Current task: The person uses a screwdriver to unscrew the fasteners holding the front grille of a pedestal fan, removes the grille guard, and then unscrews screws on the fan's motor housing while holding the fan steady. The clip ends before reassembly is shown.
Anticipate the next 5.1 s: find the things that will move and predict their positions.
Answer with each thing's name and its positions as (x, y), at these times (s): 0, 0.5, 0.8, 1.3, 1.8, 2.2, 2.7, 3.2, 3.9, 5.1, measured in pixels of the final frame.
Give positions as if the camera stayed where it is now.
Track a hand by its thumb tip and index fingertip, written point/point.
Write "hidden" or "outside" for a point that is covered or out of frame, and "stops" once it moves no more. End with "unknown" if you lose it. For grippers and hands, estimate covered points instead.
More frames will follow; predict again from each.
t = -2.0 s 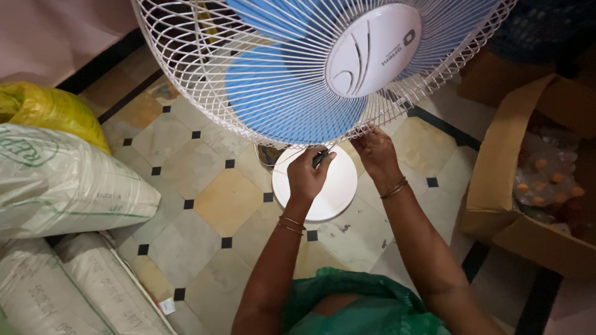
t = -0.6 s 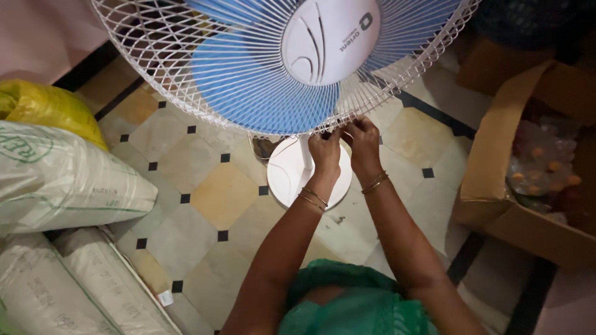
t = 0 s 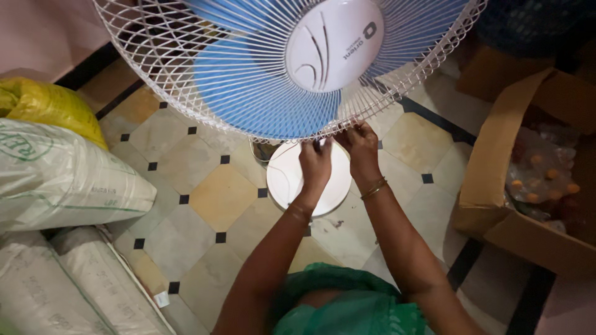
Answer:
black-handled screwdriver: (323, 142) (301, 155) (301, 148) stops
left hand: (328, 139)/(321, 131) (304, 160)/(301, 149) (303, 152)/(302, 142) (303, 152)/(303, 143) (304, 151)/(303, 142) (309, 150)/(303, 143) (310, 145)/(301, 142) (310, 145)/(298, 138) (312, 149)/(300, 140) (309, 143)/(299, 137)

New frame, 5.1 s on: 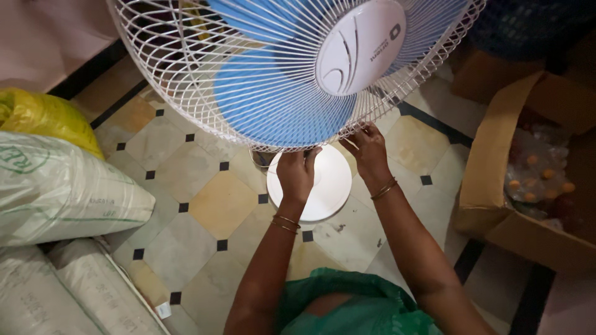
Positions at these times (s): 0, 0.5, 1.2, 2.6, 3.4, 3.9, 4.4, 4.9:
black-handled screwdriver: (309, 153) (312, 154) (315, 153) (301, 161) (344, 154) (344, 153) (341, 156) (346, 157)
left hand: (319, 148)/(308, 142) (323, 154)/(309, 152) (326, 154)/(312, 150) (308, 159)/(306, 155) (337, 133)/(346, 135) (341, 129)/(347, 131) (338, 135)/(343, 136) (344, 134)/(354, 131)

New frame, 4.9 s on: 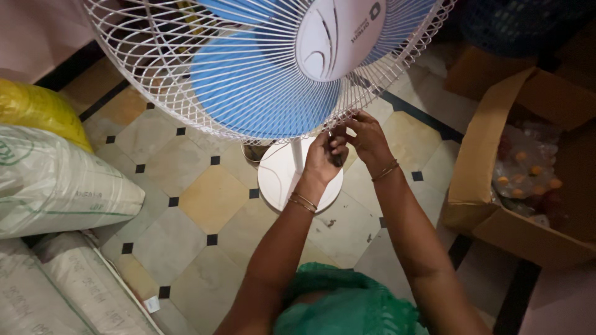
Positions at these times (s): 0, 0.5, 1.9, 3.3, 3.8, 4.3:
black-handled screwdriver: (332, 151) (339, 147) (341, 149) (307, 153) stops
left hand: (330, 127)/(340, 125) (326, 125)/(338, 122) (323, 123)/(331, 131) (307, 158)/(305, 148) (309, 156)/(304, 148) (309, 153)/(307, 146)

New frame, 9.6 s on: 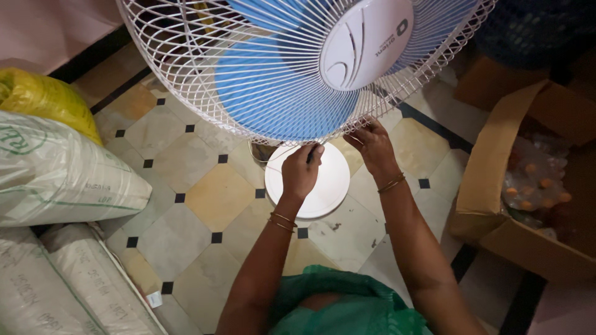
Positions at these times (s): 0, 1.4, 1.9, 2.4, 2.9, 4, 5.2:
black-handled screwdriver: (315, 149) hidden hidden hidden hidden hidden (327, 111)
left hand: (321, 148)/(320, 149) (311, 115)/(296, 103) (274, 121)/(262, 109) (276, 121)/(262, 109) (300, 111)/(276, 99) (301, 133)/(281, 130) (325, 123)/(325, 111)
right hand: (356, 126)/(355, 122) (374, 124)/(365, 112) (315, 132)/(317, 123) (319, 127)/(321, 121) (361, 89)/(354, 78) (365, 106)/(362, 102) (370, 94)/(372, 94)

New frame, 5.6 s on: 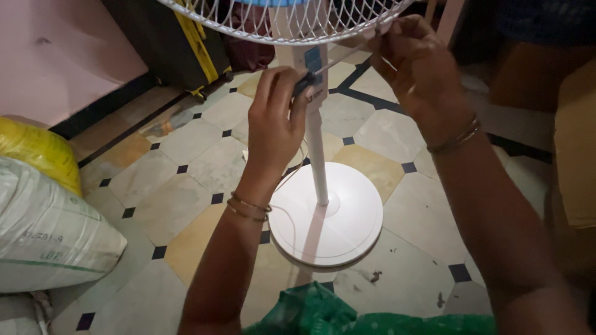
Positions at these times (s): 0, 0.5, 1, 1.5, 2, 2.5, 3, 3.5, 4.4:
black-handled screwdriver: (315, 74) (317, 70) (315, 68) (314, 78) (313, 64) (303, 66) (314, 69) (315, 64) (317, 63)
left hand: (310, 89)/(303, 75) (312, 85)/(304, 69) (309, 79)/(300, 67) (305, 85)/(291, 65) (298, 79)/(291, 63) (289, 79)/(282, 66) (300, 81)/(293, 68) (299, 75)/(288, 64) (305, 77)/(291, 59)

